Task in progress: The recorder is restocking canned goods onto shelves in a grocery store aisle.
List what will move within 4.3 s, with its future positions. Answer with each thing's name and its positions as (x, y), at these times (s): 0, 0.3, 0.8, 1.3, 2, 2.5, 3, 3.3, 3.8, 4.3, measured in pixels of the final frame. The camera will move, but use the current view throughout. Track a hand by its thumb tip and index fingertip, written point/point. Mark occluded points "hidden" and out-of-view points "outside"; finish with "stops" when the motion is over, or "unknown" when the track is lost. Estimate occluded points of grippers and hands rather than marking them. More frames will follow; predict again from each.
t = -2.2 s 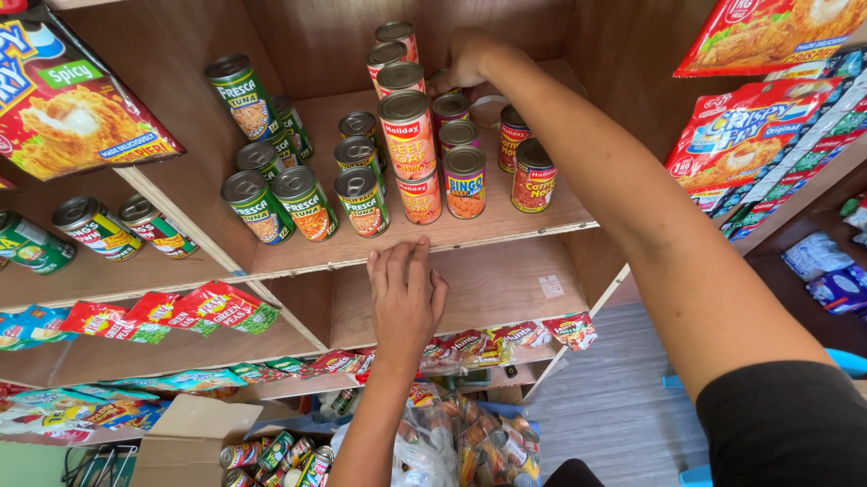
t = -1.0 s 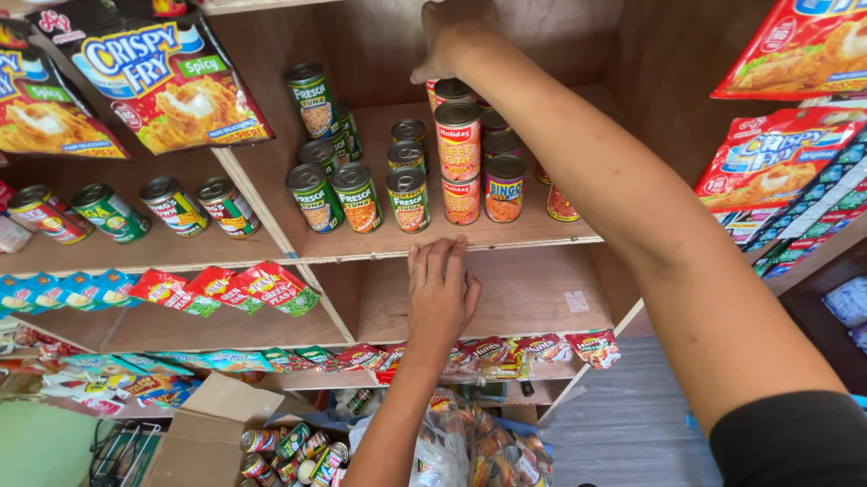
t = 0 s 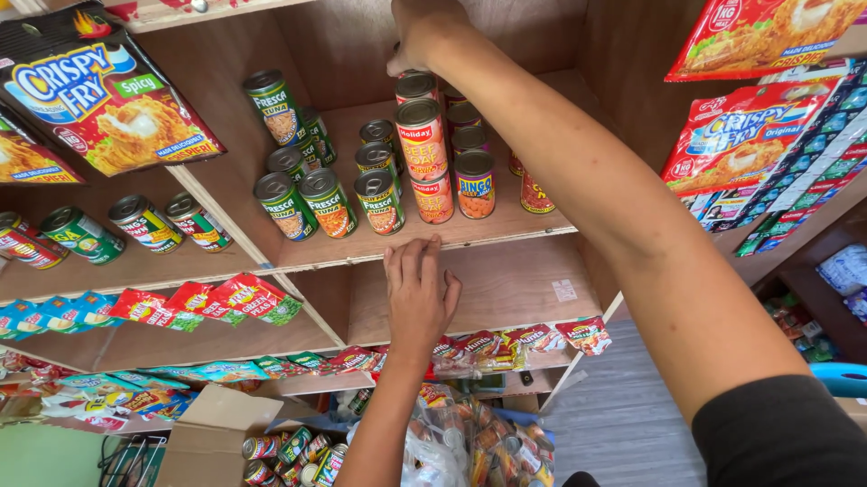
roll of clear tape: (505, 115) (505, 115) (505, 115) (505, 115) (505, 115) (505, 115) (555, 78) (605, 119) (466, 420) (396, 411)
translucent plastic bag of cans: (431, 446) (431, 446) (431, 446) (431, 446) (431, 446) (431, 446) (431, 446) (431, 446) (431, 446) (391, 458)
left hand: (447, 273)/(434, 238) (448, 273)/(435, 236) (448, 273)/(434, 237) (447, 272)/(434, 236) (449, 271)/(435, 236) (449, 268)/(436, 233) (451, 267)/(438, 232) (456, 264)/(444, 229) (480, 437)/(457, 380) (394, 476)/(387, 460)
right hand: (395, 72)/(411, 37) (395, 71)/(412, 40) (390, 79)/(413, 47) (388, 75)/(422, 42) (595, 46)/(570, 49) (535, 130)/(532, 112) (557, 98)/(556, 100) (601, 132)/(597, 130) (491, 441)/(490, 432) (423, 426)/(422, 417)

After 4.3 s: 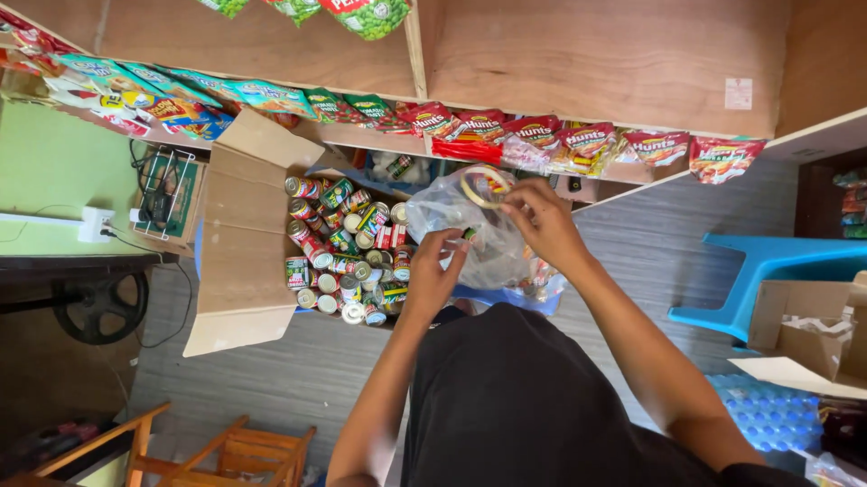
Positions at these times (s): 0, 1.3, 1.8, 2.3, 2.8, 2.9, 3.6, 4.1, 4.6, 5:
translucent plastic bag of cans: (467, 233) (471, 220) (476, 215) (483, 220) (476, 219) (475, 218) (468, 212) (486, 198) (489, 202) (462, 205)
green and orange Fresca tuna can: hidden hidden hidden hidden hidden hidden hidden hidden (465, 220) (484, 245)
left hand: (466, 249)/(459, 232) (465, 259)/(478, 235) (475, 226)/(480, 199) (472, 288)/(483, 281) (465, 251)/(463, 262) (459, 242)/(457, 230) (470, 219)/(465, 208) (507, 177)/(499, 159) (475, 238)/(467, 203) (475, 279)/(465, 234)
right hand: (509, 211)/(510, 201) (506, 282)/(501, 273) (517, 277)/(511, 256) (510, 300)/(506, 287) (501, 295)/(494, 274) (501, 294)/(494, 273) (507, 278)/(503, 254) (503, 279)/(499, 256) (505, 283)/(499, 268) (515, 266)/(518, 228)

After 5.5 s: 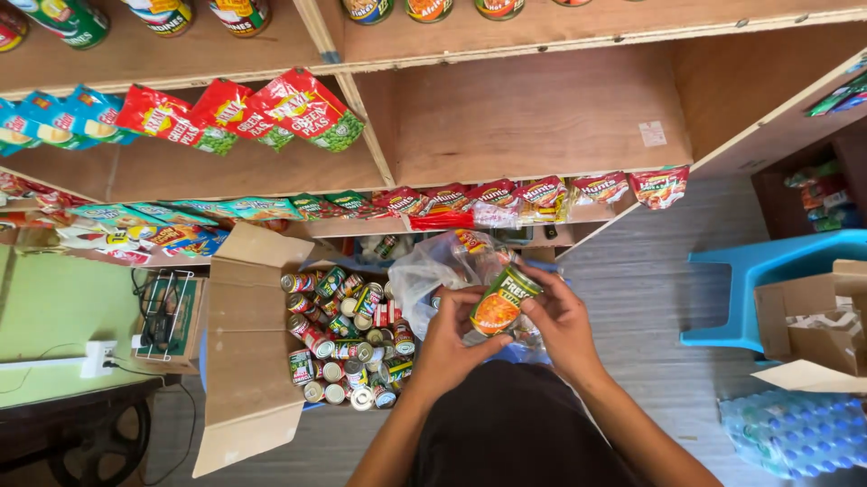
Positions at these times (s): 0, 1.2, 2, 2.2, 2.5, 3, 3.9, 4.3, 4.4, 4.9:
green and orange Fresca tuna can: (503, 302) (522, 276) (530, 289) (539, 294) (537, 291) (523, 286) (501, 268) (525, 222) (538, 132) outside
left hand: (508, 340)/(481, 300) (526, 310)/(505, 263) (538, 314)/(510, 278) (531, 308)/(517, 285) (535, 310)/(512, 273) (527, 309)/(508, 254) (509, 294)/(485, 237) (513, 258)/(495, 186) (475, 186)/(463, 129) (452, 61)/(421, 12)
right hand: (523, 302)/(524, 270) (537, 278)/(538, 230) (562, 278)/(529, 236) (567, 273)/(530, 239) (564, 271)/(534, 237) (552, 279)/(543, 242) (523, 281)/(520, 238) (526, 245)/(535, 188) (530, 168)/(550, 99) outside

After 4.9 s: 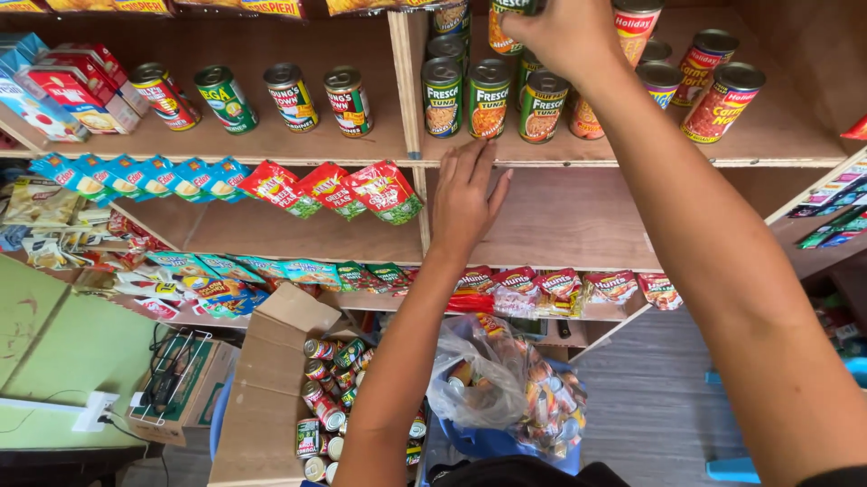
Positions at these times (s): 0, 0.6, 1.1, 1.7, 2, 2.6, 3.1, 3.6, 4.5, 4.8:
green and orange Fresca tuna can: (512, 23) (509, 7) (491, 98) (484, 109) (479, 108) (470, 103) (474, 101) (475, 99) (502, 116) (502, 116)
green and orange Fresca tuna can: (488, 99) (488, 99) (488, 99) (480, 62) (479, 59) (474, 56) (476, 55) (478, 47) (492, 58) (492, 58)
left hand: (507, 172)/(491, 140) (515, 158)/(478, 118) (475, 160)/(459, 131) (496, 145)/(463, 117) (493, 142)/(457, 115) (487, 137)/(452, 114) (488, 133)/(453, 112) (492, 129)/(453, 109) (480, 157)/(465, 133) (516, 155)/(506, 120)
right hand: (506, 18)/(528, 1) (513, 18)/outside (492, 115)/(498, 49) (484, 123)/(495, 65) (477, 116)/(492, 64) (464, 68)/(485, 47) (468, 63)/(484, 48) (469, 56)/(483, 41) (535, 224)/(555, 174) (531, 228)/(561, 168)

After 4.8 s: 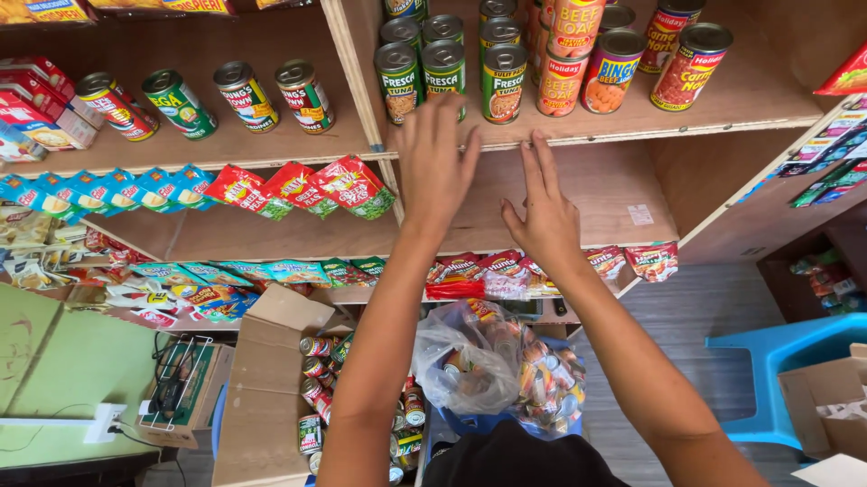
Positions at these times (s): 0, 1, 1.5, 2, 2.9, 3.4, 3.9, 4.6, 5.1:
left hand: (477, 131)/(460, 95) (472, 45)/(488, 11) (508, 48)/(482, 8) (488, 95)/(483, 38) (497, 25)/outside (500, 43)/(475, 1) (506, 38)/(478, 3) (499, 10)/outside (500, 5)/outside

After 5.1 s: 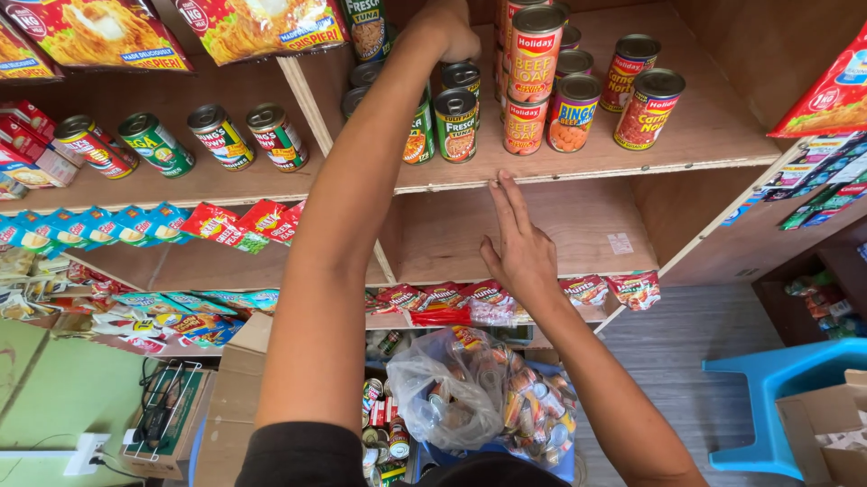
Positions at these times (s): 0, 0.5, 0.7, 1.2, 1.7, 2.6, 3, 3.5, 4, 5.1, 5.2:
translucent plastic bag of cans: (447, 390) (447, 390) (447, 390) (437, 384) (441, 388) (449, 372) (445, 375) (413, 374) stops
green Fresca tuna can with yellow band: hidden hidden hidden hidden hidden hidden hidden (461, 417) (468, 423) (476, 410) (478, 408)
right hand: (488, 243)/(497, 181) (484, 268)/(492, 211) (469, 363)/(460, 333) (489, 385)/(479, 360) (485, 417)/(476, 389) (479, 417)/(481, 408) (481, 429)/(475, 417) (472, 423)/(465, 397) (489, 399)/(462, 410) (502, 404)/(481, 387) (504, 400)/(477, 386)

